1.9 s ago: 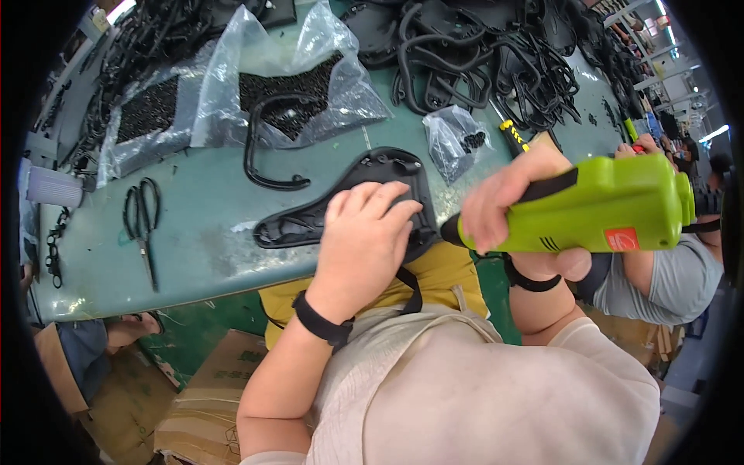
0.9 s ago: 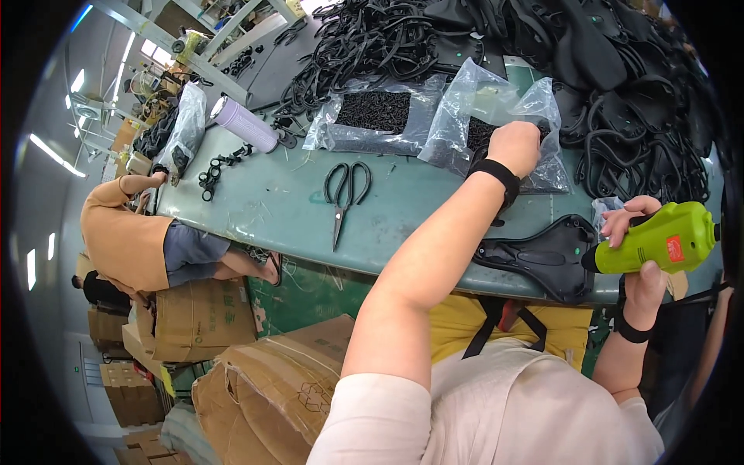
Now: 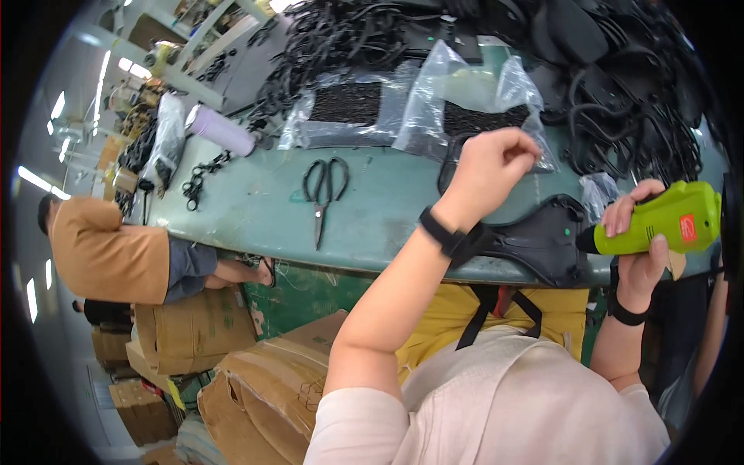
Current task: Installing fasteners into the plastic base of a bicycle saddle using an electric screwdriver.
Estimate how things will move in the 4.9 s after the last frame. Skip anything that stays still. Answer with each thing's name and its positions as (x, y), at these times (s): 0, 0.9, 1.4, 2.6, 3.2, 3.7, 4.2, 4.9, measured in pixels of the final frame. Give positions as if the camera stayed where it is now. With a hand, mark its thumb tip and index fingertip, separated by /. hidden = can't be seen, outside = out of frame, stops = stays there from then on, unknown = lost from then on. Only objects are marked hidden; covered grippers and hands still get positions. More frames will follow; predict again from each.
green electric screwdriver: (653, 224) (670, 269) (682, 253) (631, 284) (623, 310) (662, 222) (665, 229) (669, 230)
black saddle with green sticker: (535, 241) (535, 241) (533, 233) (524, 233) (522, 230) (547, 223) stops
left hand: (526, 160)/(529, 153) (532, 278)/(536, 278) (535, 287)/(545, 268) (532, 292)/(541, 265) (536, 289)/(544, 263) (526, 208)/(524, 201) (482, 129)/(475, 124) (492, 113)/(498, 118)
right hand: (658, 237)/(631, 183) (718, 305)/(699, 229) unknown

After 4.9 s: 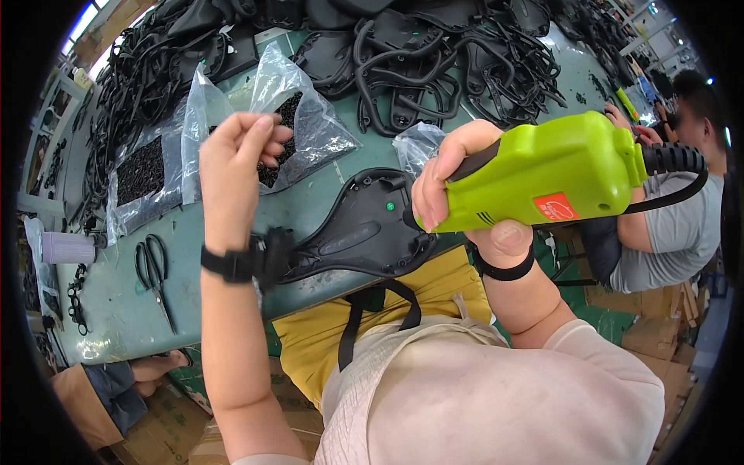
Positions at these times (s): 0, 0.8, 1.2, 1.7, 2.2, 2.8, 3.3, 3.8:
green electric screwdriver: (535, 177) (554, 188) (544, 242) (534, 89) (450, 73) (414, 95) (388, 68) (573, 165)
small black screw: hidden (375, 253) (373, 237) (377, 177) (353, 175) hidden hidden hidden
left hand: (265, 120)/(277, 120) (335, 218)/(364, 246) (344, 213)/(371, 229) (340, 192)/(333, 163) (345, 197)/(358, 173) (347, 195)/(353, 175) (355, 193)/(356, 174) (363, 217)/(339, 208)
right hand: (494, 241)/(448, 145) (681, 184)/(628, 113) (643, 319)/(632, 229) (615, 80)/(468, 27) (485, 4)/(372, 38) (479, 187)/(349, 108) (384, 137)/(321, 96) (596, 253)/(524, 157)

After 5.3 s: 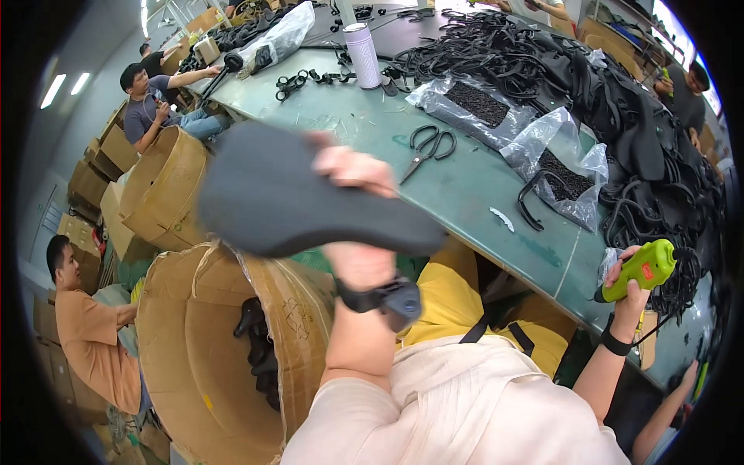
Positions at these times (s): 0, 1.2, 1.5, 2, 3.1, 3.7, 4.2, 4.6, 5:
green electric screwdriver: (639, 270) (638, 331) (628, 342) (612, 349) (659, 322) (662, 318) (660, 321) (661, 335) (663, 347)
black bicycle saddle: (643, 142) (643, 142) (643, 142) (636, 139) (557, 262) stops
curved black plastic guard: (523, 192) (499, 139) (506, 144) (516, 152) (516, 152) (515, 170) (536, 208) (512, 212) (511, 163)
left hand: (296, 170)/(306, 143) (513, 150)/(513, 128) (588, 161)/(589, 148) (634, 150)/(616, 127) (550, 229)/(561, 239) (495, 191)/(497, 182) (525, 191)/(541, 185) (493, 189)/(503, 179) (514, 158)/(519, 156)
right hand: (630, 280)/(627, 254) (632, 330)/(636, 290) (614, 334)/(626, 297) (602, 336)/(618, 303) (666, 322)/(657, 298) (666, 316)/(657, 292) (667, 322)/(657, 297) (671, 339)/(661, 309) (676, 358)/(671, 327)

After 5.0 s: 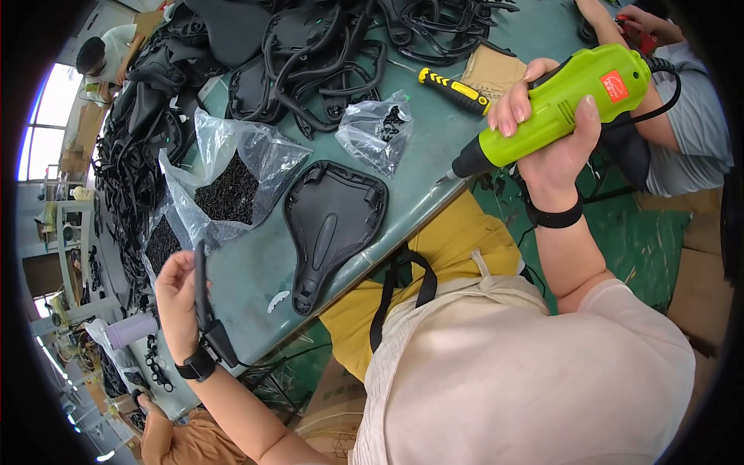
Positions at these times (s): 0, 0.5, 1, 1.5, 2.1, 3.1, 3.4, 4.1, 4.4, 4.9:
green electric screwdriver: (556, 107) (541, 104) (488, 65) (327, 158) (339, 164) stops
black bicycle saddle: (330, 227) (330, 227) (330, 227) (323, 265) stops
curved black plastic guard: (201, 291) (365, 161) (235, 262) stops
yellow and black screwdriver: (430, 78) (430, 78) (430, 78) (430, 78) (430, 78) (505, 197) (486, 214) (463, 197) (478, 225) (491, 148)
left hand: (200, 271)/(198, 259) (298, 167)/(298, 155) (238, 256)/(228, 234) (296, 285)/(282, 272) (289, 285)/(276, 258) (322, 274)/(285, 238) (322, 269)/(285, 236) (313, 263)/(287, 234) (313, 260)/(287, 232) (316, 266)/(292, 237)
right hand: (597, 101)/(530, 75) (565, 107)/(497, 76) (476, 60)/(433, 61) (304, 186)/(308, 146) (415, 85)/(397, 61) (539, 215)/(523, 175) (519, 223)/(504, 197) (484, 189)/(477, 171) (491, 232)/(488, 220) (505, 166)/(502, 153)

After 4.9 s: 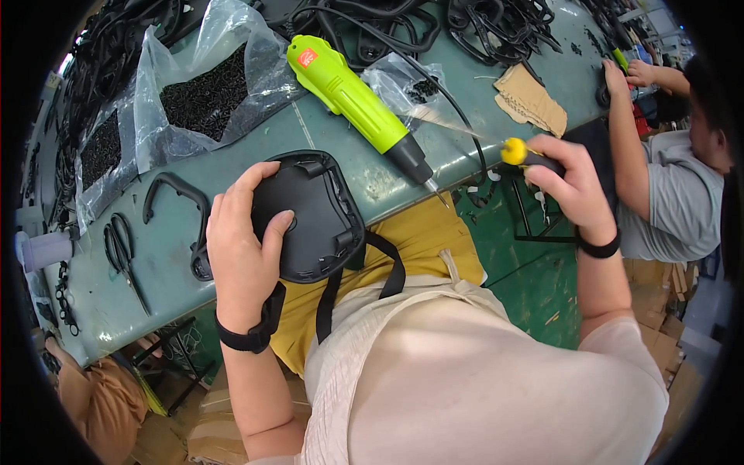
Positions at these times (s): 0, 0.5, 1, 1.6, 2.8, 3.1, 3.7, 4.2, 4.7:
black bicycle saddle: (298, 219) (291, 241) (288, 229) (284, 230) (289, 233) (281, 230) (276, 220) (272, 211) (274, 203)
yellow and black screwdriver: (511, 151) (467, 141) (459, 128) (458, 167) (486, 227) (482, 219) (472, 215) (472, 208) (475, 236)
left hand: (282, 216)/(268, 170) (288, 233)/(275, 169) (289, 234)/(276, 169) (290, 235)/(278, 171) (280, 210)/(258, 154) (281, 210)/(259, 153) (283, 208)/(260, 152) (286, 209)/(263, 152) (285, 216)/(258, 155)
right hand: (524, 171)/(520, 159) (498, 153)/(492, 123) (492, 138)/(483, 108) (485, 172)/(476, 147) (515, 242)/(483, 205) (519, 232)/(485, 199) (525, 223)/(481, 194) (530, 219)/(485, 188) (499, 253)/(473, 222)

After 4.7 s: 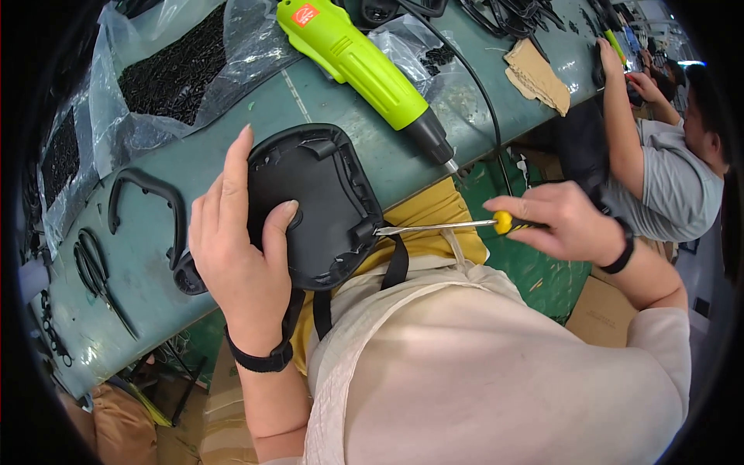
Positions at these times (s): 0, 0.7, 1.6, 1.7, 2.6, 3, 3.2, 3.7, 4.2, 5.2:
black bicycle saddle: (305, 209) (300, 205) (303, 215) (302, 214) (302, 211) (302, 206) (301, 203) (296, 202) (292, 201) (286, 196)
yellow and black screwdriver: (501, 222) (497, 211) (475, 249) (472, 247) (478, 236) (494, 228) (500, 223) (499, 204) (436, 234) (434, 251)
left hand: (284, 207)/(251, 135) (281, 204)/(244, 138) (281, 212)/(237, 163) (282, 211)/(238, 163) (284, 207)/(241, 151) (282, 200)/(246, 134) (282, 199)/(247, 131) unknown
right hand: (517, 237)/(494, 206) (489, 233)/(491, 218) (489, 266)/(492, 242) (486, 266)/(489, 241) (497, 253)/(501, 227) (508, 253)/(509, 225) (514, 246)/(516, 218) (520, 222)/(524, 197) (440, 251)/(438, 235) (444, 265)/(430, 262)

